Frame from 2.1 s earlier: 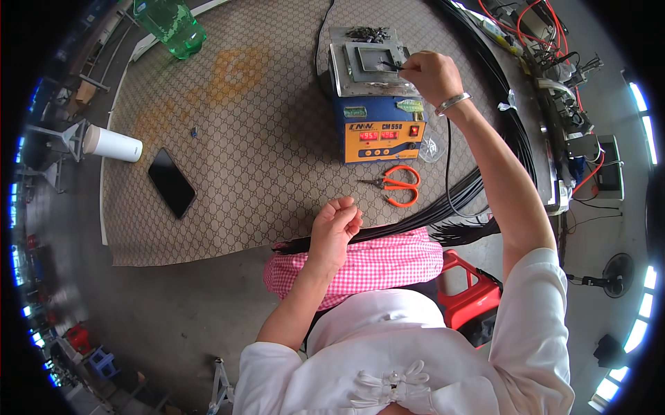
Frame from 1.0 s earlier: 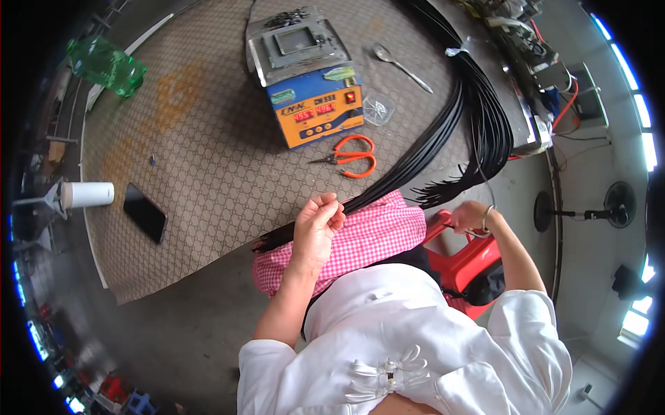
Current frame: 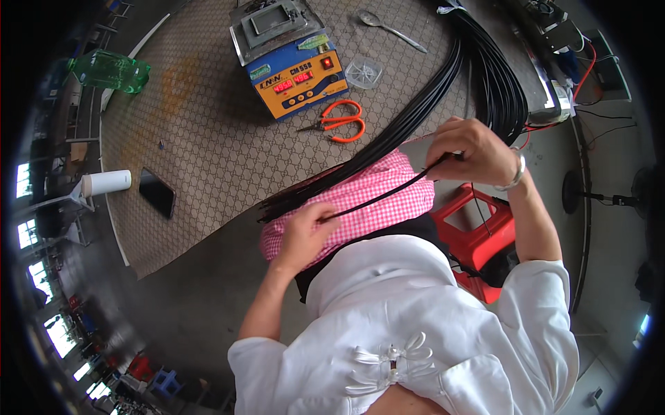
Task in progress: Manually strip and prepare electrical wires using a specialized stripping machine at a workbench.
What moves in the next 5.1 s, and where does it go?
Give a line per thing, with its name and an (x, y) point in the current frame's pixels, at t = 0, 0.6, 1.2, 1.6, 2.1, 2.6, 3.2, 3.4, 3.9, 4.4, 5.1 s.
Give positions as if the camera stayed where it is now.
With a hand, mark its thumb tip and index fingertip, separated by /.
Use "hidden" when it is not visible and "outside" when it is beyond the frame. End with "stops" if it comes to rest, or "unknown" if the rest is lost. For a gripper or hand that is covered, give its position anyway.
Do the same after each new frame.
black cable: (400, 188) (354, 219) (349, 232) (355, 198) (350, 205) (353, 202) (354, 197) (350, 199) (345, 195) (346, 192) (347, 190)
left hand: (339, 222)/(334, 208) (317, 227)/(317, 223) (334, 237)/(335, 238) (326, 212)/(328, 199) (330, 199)/(330, 191) (329, 196)/(337, 190) (331, 199)/(332, 193) (325, 198)/(327, 193) (316, 188)/(325, 187) (310, 184)/(323, 186) (316, 188)/(327, 183)
right hand: (434, 175)/(435, 166) (377, 220)/(374, 211) (375, 228)/(371, 224) (365, 203)/(367, 202) (361, 208)/(359, 210) (361, 204)/(357, 206) (359, 201)/(366, 198) (355, 204)/(363, 202) (350, 201)/(357, 198) (350, 199)/(358, 194) (351, 196)/(358, 190)

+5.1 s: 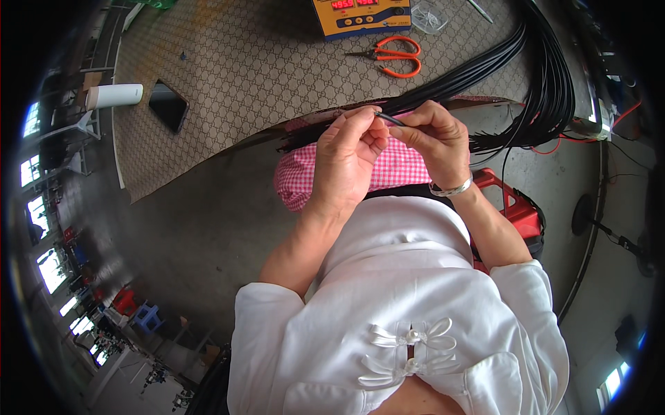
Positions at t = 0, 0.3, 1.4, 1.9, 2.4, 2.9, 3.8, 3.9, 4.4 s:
left hand: (363, 111)/(375, 109) (355, 104)/(379, 105) (368, 114)/(379, 107) (366, 112)/(379, 112) (372, 110)/(382, 104) (374, 109)/(383, 104) stops

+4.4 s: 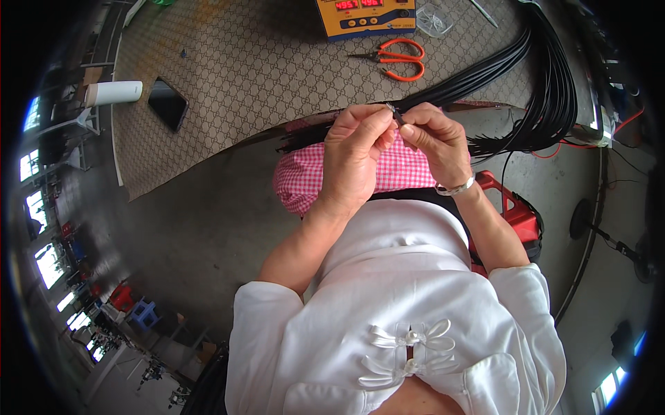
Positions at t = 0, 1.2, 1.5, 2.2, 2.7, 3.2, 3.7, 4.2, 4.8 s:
black cable: (399, 120) (397, 115) (404, 108) (405, 100) (403, 96) (466, 112) (502, 74) (505, 74) (517, 72)
left hand: (379, 111)/(388, 109) (371, 90)/(386, 95) (371, 83)/(391, 91) (372, 78)/(391, 79) (371, 72)/(389, 76) (364, 69)/(384, 74) (370, 95)/(381, 96) (370, 99)/(378, 97) (364, 102)/(373, 99)
right hand: (405, 129)/(403, 126) (405, 123)/(402, 122) (415, 119)/(409, 112) (415, 107)/(409, 104) (413, 104)/(409, 99) (449, 64)/(445, 56) (465, 28)/(463, 28) (467, 28)/(464, 22) (465, 17)/(462, 15)

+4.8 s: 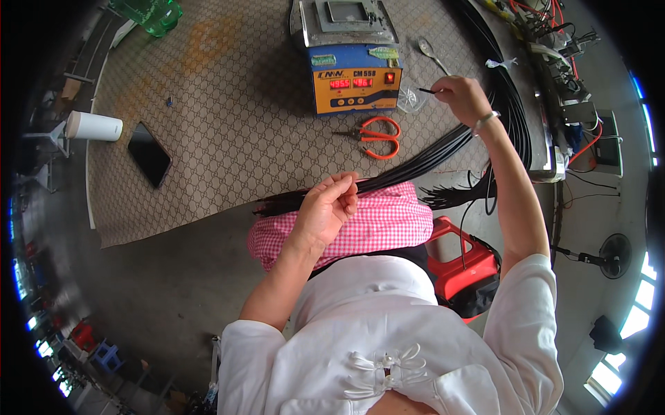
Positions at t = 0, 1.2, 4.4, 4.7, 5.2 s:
black cable: (480, 140) (468, 88) (459, 103) (450, 107) (436, 127)
right hand: (439, 91)/(436, 88) (380, 8)/(376, 10) (383, 16)/(383, 15) (391, 20)/(387, 11) (418, 54)/(418, 44)

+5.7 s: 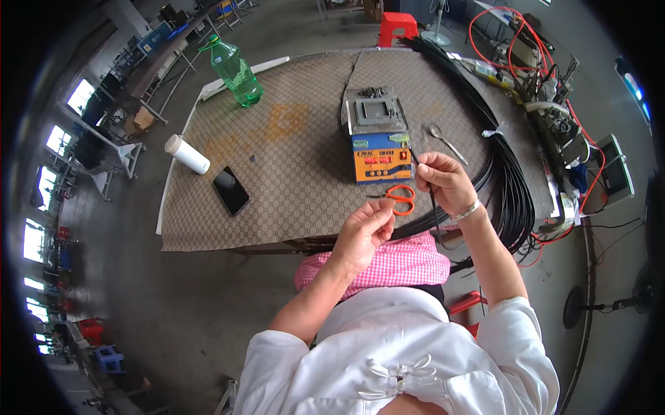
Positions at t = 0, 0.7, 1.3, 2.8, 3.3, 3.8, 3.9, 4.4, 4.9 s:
black cable: (433, 205) (419, 216) (421, 214) (434, 194) (447, 185) (447, 183) (447, 182) (426, 180) (463, 239)
left hand: (387, 209)/(392, 203) (398, 179)/(403, 173) (406, 177)/(407, 172) (383, 161)/(385, 159) (379, 178)/(381, 173) (379, 181)/(380, 176) (379, 181)/(380, 176) (384, 175)/(385, 170) (400, 191)/(402, 189)
right hand: (423, 166)/(421, 161) (411, 189)/(412, 183) (411, 190)/(411, 186) (410, 155)/(409, 148) (403, 119)/(402, 115) (400, 118)/(400, 116) (400, 118)/(400, 115) (411, 131)/(410, 129) (451, 213)/(451, 217)

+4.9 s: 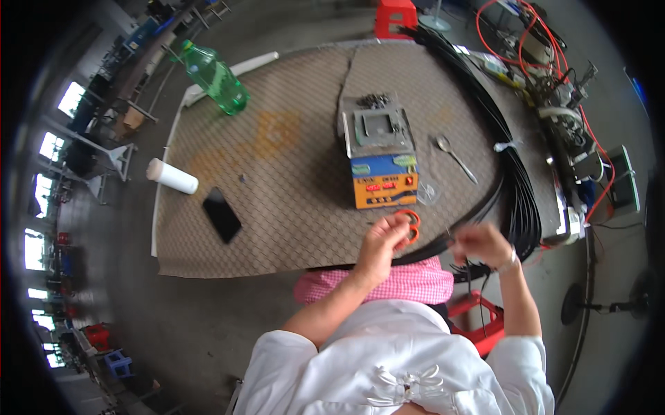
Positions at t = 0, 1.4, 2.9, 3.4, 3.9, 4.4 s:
black cable: (468, 275) (421, 287) (406, 283) (405, 284) (405, 286) (414, 291)
orange-handled scissors: (405, 225) (398, 225) (432, 265) (429, 266) (427, 264) (405, 218)
left hand: (404, 225)/(406, 221) (406, 256)/(408, 248) (396, 250)/(398, 241) (396, 252)/(399, 244) (394, 251)/(397, 245) (393, 236)/(397, 235)
right hand: (457, 246)/(456, 249) (420, 237)/(417, 227) (418, 268)/(412, 267) (415, 272)/(413, 260) (413, 269)/(418, 259) (406, 245)/(405, 240)

